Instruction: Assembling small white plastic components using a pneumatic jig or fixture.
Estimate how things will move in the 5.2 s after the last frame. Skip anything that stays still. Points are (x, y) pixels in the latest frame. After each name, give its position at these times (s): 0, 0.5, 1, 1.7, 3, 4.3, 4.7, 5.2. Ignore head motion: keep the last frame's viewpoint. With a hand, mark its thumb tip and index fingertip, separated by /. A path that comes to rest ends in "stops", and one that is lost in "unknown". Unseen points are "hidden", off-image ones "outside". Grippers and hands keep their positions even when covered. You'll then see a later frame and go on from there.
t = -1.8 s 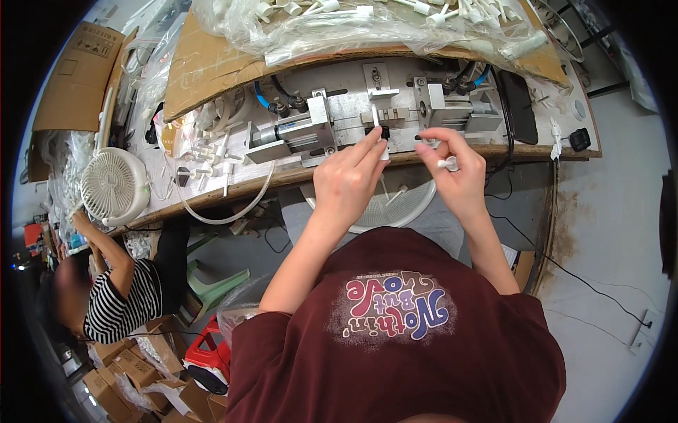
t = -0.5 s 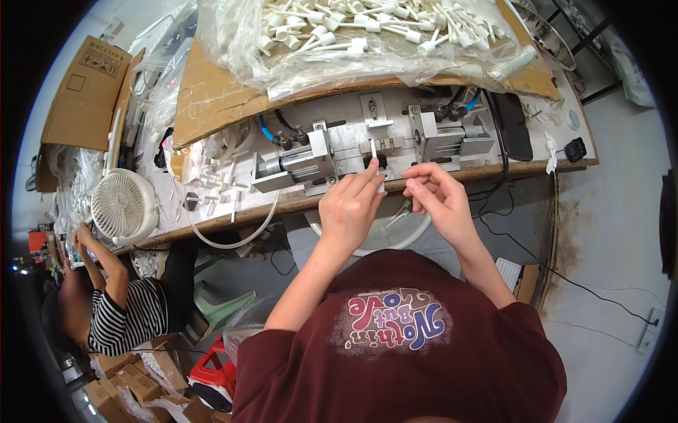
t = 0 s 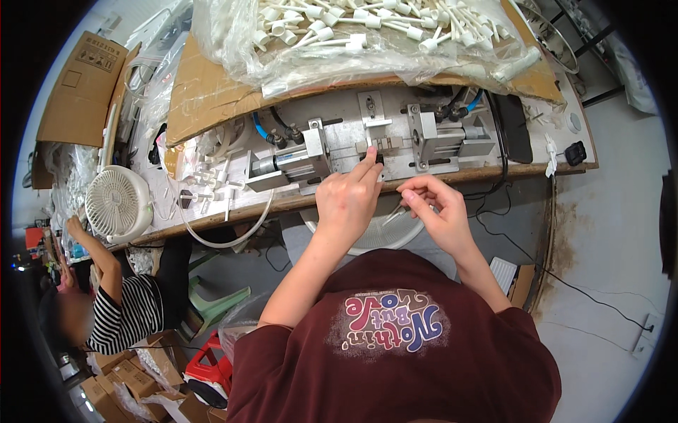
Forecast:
white plastic stem with cap: (370, 147) (369, 144) (387, 207) hidden hidden hidden hidden hidden
white plastic stem with cap: hidden hidden hidden hidden (346, 194) (381, 161) (370, 145) (370, 161)
white plastic stem with cap: hidden hidden hidden hidden (340, 188) (319, 203) (323, 213) (335, 204)
white plastic stem with cap: hidden hidden hidden (370, 27) (328, 192) (316, 206) (325, 212) (334, 194)
left hand: (376, 185)/(378, 169) (377, 185)/(379, 167) (390, 236)/(389, 210) (388, 227)/(390, 195) (342, 179)/(358, 194) (329, 185)/(349, 179) (300, 182)/(343, 192) (303, 178)/(359, 182)
right hand: (406, 195)/(402, 189) (387, 125)/(379, 119) (301, 55)/(303, 36) (361, 38)/(368, 32) (383, 190)/(383, 175) (384, 195)/(386, 176) (380, 181)/(379, 172) (356, 235)/(351, 217)

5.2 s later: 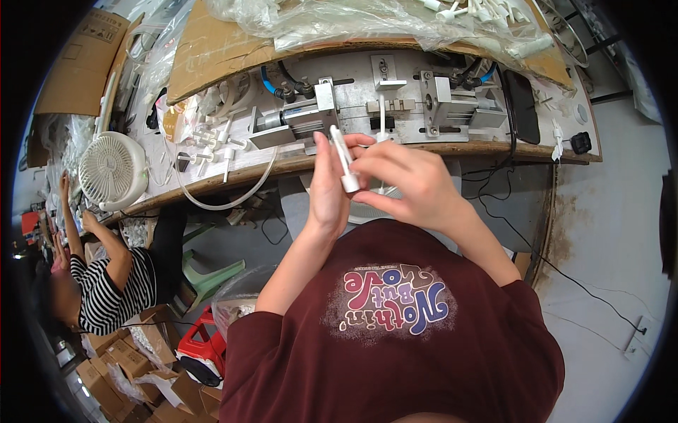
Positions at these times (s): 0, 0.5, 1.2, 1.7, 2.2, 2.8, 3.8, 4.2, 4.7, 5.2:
white plastic stem with cap: (344, 162) (382, 122) hidden hidden hidden hidden hidden hidden hidden hidden
white plastic stem with cap: (343, 151) (350, 148) (365, 139) (379, 110) (380, 104) (381, 103) (391, 185) (384, 188) hidden hidden
white plastic stem with cap: hidden hidden hidden hidden hidden outside outside outside (394, 74) (373, 137)
left hand: (312, 132)/(369, 142) (367, 162)/(365, 135) (362, 171)/(365, 143) (383, 149)/(383, 131) (386, 148)/(387, 131) (385, 148)/(387, 131) (391, 211)/(392, 195) (383, 217)/(386, 199) (369, 118)/(390, 95) (371, 112)/(402, 109)
right hand: (365, 196)/(361, 175) (393, 154)/(392, 139) (386, 111)/(393, 91) outside (370, 0)/outside (368, 5)/outside outside outside (394, 114)/(388, 90) (391, 170)/(381, 142)

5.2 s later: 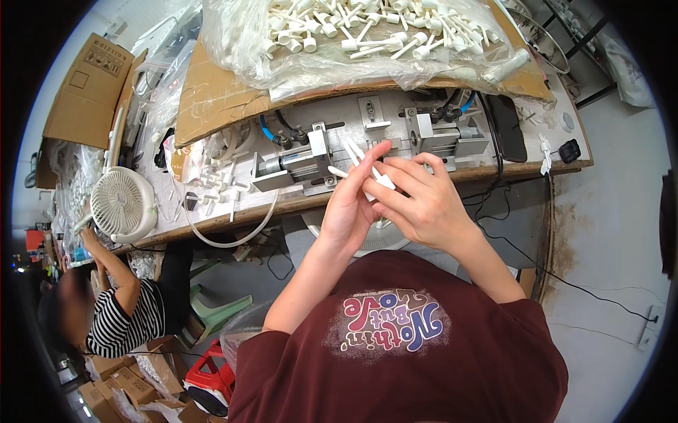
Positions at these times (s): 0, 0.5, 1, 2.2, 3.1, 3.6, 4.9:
white plastic stem with cap: hidden (387, 173) (383, 160) (371, 146) hidden hidden hidden
white plastic stem with cap: hidden (375, 196) (349, 196) (330, 192) (373, 163) (370, 145) hidden
white plastic stem with cap: hidden (360, 181) (333, 185) (316, 192) (321, 190) (330, 187) (378, 160)
white plastic stem with cap: (362, 178) (352, 187) (323, 194) (305, 206) (307, 196) (313, 195) (342, 170)
left hand: (359, 154)/(388, 148) (368, 171)/(389, 179) (336, 174)/(355, 196) (319, 177)/(347, 161) (329, 176)/(342, 166) (318, 171)/(350, 174) (352, 201)/(339, 157)
right hand: (381, 206)/(370, 182) (389, 208)/(380, 186) (386, 190)/(384, 173) (382, 184)/(382, 175) (385, 188)/(383, 177) (380, 179)/(379, 171) (387, 188)/(384, 175)

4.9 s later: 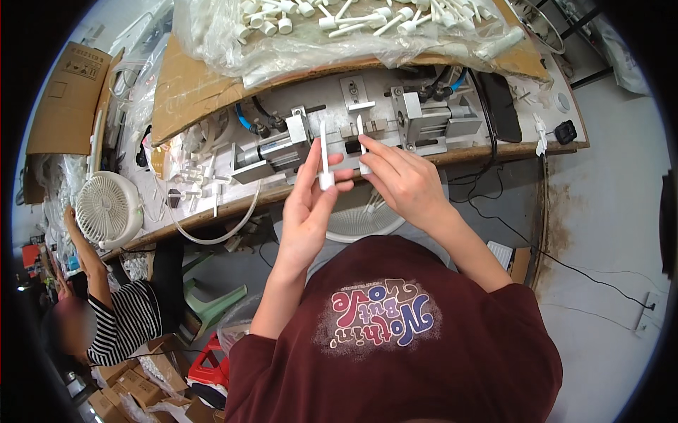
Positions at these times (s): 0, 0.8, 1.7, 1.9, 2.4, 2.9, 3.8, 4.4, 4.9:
white plastic stem with cap: (362, 144) (352, 128) hidden hidden hidden hidden hidden hidden hidden
white plastic stem with cap: (324, 157) (338, 153) (352, 136) (354, 134) (353, 135) (373, 173) hidden hidden hidden
white plastic stem with cap: hidden hidden hidden hidden hidden (374, 54) (355, 152) (355, 132) (355, 131)
white plastic stem with cap: hidden hidden hidden hidden hidden (378, 61) (404, 134) (405, 155) (398, 156)
white plastic stem with cap: hidden hidden hidden hidden hidden (419, 12) (428, 107) (427, 123) (423, 120)
left hand: (336, 189)/(320, 143) (347, 187)/(340, 161) (357, 177)/(358, 158) (359, 168)/(361, 151) (359, 170)/(360, 154) (374, 193)/(367, 155) (366, 181)/(353, 164) (364, 170)/(362, 154) (366, 172)/(362, 151)
right hand: (374, 173)/(370, 159) (369, 167)/(362, 155) (372, 221)/(370, 200) (391, 89)/(395, 82) (355, 21)/(350, 19) (378, 23)/(381, 35) (422, 106)/(404, 122) (421, 121)/(404, 138) (414, 122)/(400, 130)

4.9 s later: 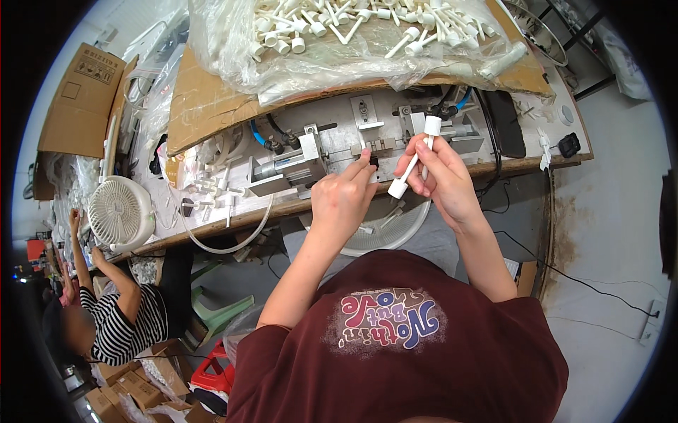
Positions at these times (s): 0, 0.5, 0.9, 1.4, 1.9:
white plastic stem with cap: (406, 174) (398, 192) (364, 152) (364, 150) hidden
white plastic stem with cap: (430, 140) (412, 148) (433, 144) (413, 165) (364, 173)
left hand: (375, 189)/(371, 169) (395, 222)/(397, 198) (372, 191)/(371, 175) (376, 189)/(371, 168) (379, 201)/(369, 175)
right hand: (421, 142)/(408, 149) (405, 150)/(385, 156) (435, 142)/(406, 151) (421, 177)/(415, 167) (443, 69)/(443, 53)

